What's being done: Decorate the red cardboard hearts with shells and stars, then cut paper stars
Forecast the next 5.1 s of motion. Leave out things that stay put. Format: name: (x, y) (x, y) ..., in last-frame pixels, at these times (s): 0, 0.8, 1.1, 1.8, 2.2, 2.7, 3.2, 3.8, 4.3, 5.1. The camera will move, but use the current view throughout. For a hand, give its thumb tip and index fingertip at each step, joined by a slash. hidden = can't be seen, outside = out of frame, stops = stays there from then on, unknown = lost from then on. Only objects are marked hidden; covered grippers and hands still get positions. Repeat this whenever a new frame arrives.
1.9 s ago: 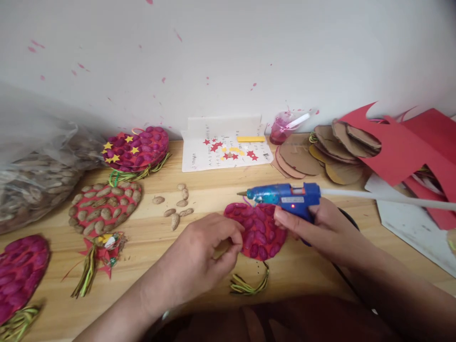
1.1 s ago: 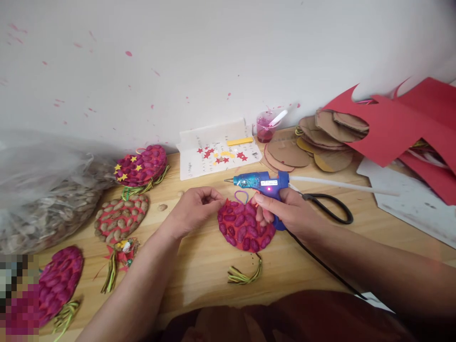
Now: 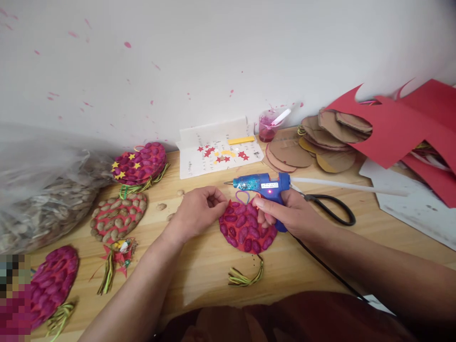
blue hot glue gun: (267, 186) (267, 186) (267, 185) (267, 186) (267, 186) (267, 186) (267, 187) (286, 175) (288, 171) (281, 172)
left hand: (228, 204)/(225, 207) (216, 217)/(232, 204) (218, 217)/(233, 202) (211, 215)/(227, 201) (215, 218)/(232, 205) (215, 217)/(231, 205) (214, 217)/(231, 205) (193, 190)/(193, 191) (208, 161)/(205, 167) (212, 154)/(213, 155)
right hand: (251, 200)/(266, 217) (251, 199)/(269, 219) (252, 199)/(270, 220) (252, 199)/(269, 219) (252, 199)/(269, 219) (251, 199)/(269, 219) (251, 199)/(268, 218) (266, 187)/(280, 210) (271, 182)/(279, 200) (267, 184)/(270, 194)

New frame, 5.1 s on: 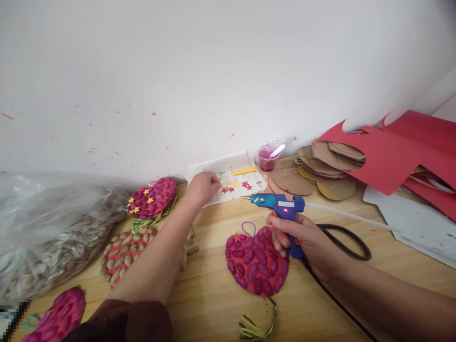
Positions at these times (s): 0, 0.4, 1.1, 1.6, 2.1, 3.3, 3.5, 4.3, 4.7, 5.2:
blue hot glue gun: (282, 205) (281, 205) (280, 206) (280, 206) (279, 206) (280, 214) (279, 214) (268, 237) (268, 248) (264, 249)
small yellow paper star: hidden hidden hidden hidden hidden (262, 245) (261, 244) (219, 246) stops
left hand: (218, 185)/(218, 186) (213, 185)/(213, 185) (214, 190)/(211, 193) (214, 194)/(212, 194) (213, 196)/(213, 197) (263, 252)/(258, 251) (265, 254)/(259, 255) (216, 250)/(215, 252) (218, 253)/(216, 253) (221, 255)/(218, 255)
right hand: (270, 217)/(275, 227) (270, 218)/(275, 229) (269, 218)/(272, 226) (268, 219)/(272, 226) (269, 219)/(272, 227) (264, 247)/(263, 231) (263, 247)/(262, 231) (261, 255)/(277, 267) (265, 269)/(261, 269) (260, 270)/(249, 263)

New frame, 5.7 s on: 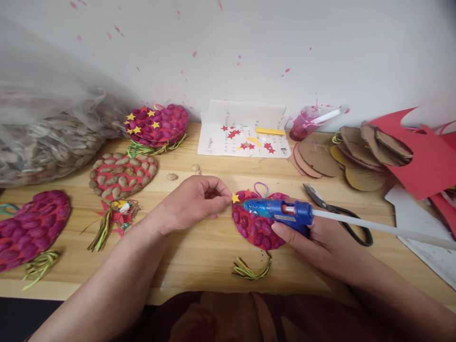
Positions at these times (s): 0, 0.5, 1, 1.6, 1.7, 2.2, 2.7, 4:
blue hot glue gun: (284, 211) (282, 211) (282, 213) (300, 186) (300, 186) (298, 188) stops
left hand: (234, 204)/(229, 203) (234, 204)/(229, 203) (234, 204)/(229, 203) (234, 208)/(229, 209) (234, 208)/(230, 209) (232, 207)/(230, 208) (234, 206)/(229, 207) (220, 217)/(239, 205)
right hand: (275, 228)/(261, 218) (274, 228)/(263, 221) (275, 231)/(266, 227) (292, 192)/(281, 210) (290, 193)/(281, 211) (289, 195)/(281, 212) (288, 197)/(279, 213) (286, 195)/(278, 211)

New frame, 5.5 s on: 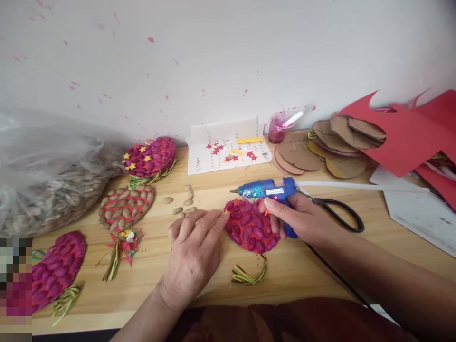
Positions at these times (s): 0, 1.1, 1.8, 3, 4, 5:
blue hot glue gun: (271, 191) (271, 191) (281, 185) (306, 168) (305, 167) (290, 175)
left hand: (213, 231)/(228, 220) (215, 235)/(227, 235) (212, 200)/(218, 199) (235, 156)/(240, 156) (237, 159)/(237, 160) (238, 199)/(228, 199)
right hand: (262, 200)/(265, 215) (263, 200)/(264, 216) (272, 191)/(265, 207) (297, 170)/(281, 186) (295, 171)/(279, 186) (280, 183)/(278, 202)

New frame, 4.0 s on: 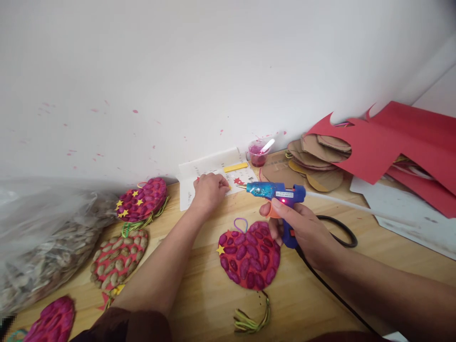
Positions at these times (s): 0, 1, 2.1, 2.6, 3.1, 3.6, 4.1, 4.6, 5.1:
blue hot glue gun: (281, 193) (268, 203) (280, 256) (276, 254) (278, 252) (277, 254) (275, 255) (273, 258) (281, 217)
small yellow paper star: hidden (224, 233) (221, 250) (221, 248) (222, 248) (222, 249) (222, 251) (222, 250) (230, 254)
left hand: (225, 187)/(226, 188) (224, 235)/(216, 235) (220, 248)/(223, 246) (219, 248)/(221, 239) (219, 249)/(220, 240) (220, 251)/(221, 242) (220, 253)/(222, 244) (220, 252)/(221, 243) (228, 256)/(227, 249)
right hand: (272, 198)/(263, 213) (260, 213)/(264, 231) (274, 273)/(276, 273) (272, 274)/(268, 268) (272, 270)/(273, 269) (273, 273)/(270, 268) (270, 274)/(267, 266) (269, 277)/(265, 268) (274, 223)/(270, 238)

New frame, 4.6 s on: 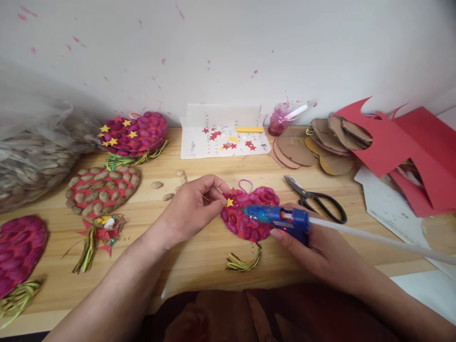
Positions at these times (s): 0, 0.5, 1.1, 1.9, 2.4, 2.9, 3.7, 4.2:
blue hot glue gun: (281, 218) (302, 183) (299, 187) (298, 187) (298, 187) (300, 190) (297, 190) (297, 190)
small yellow paper star: (229, 202) (236, 208) (240, 207) stops
left hand: (227, 204)/(229, 196) (234, 209)/(233, 203) (236, 206)/(237, 201) (233, 206)/(238, 200) (221, 210)/(236, 205) (218, 219)/(240, 208) (218, 222)/(238, 208) (222, 222)/(239, 208)
right hand: (275, 232)/(269, 225) (292, 187)/(281, 201) (290, 193)/(278, 206) (288, 194)/(277, 207) (289, 193)/(278, 207) (292, 200)/(280, 210) (288, 199)/(278, 211) (287, 199)/(276, 211)

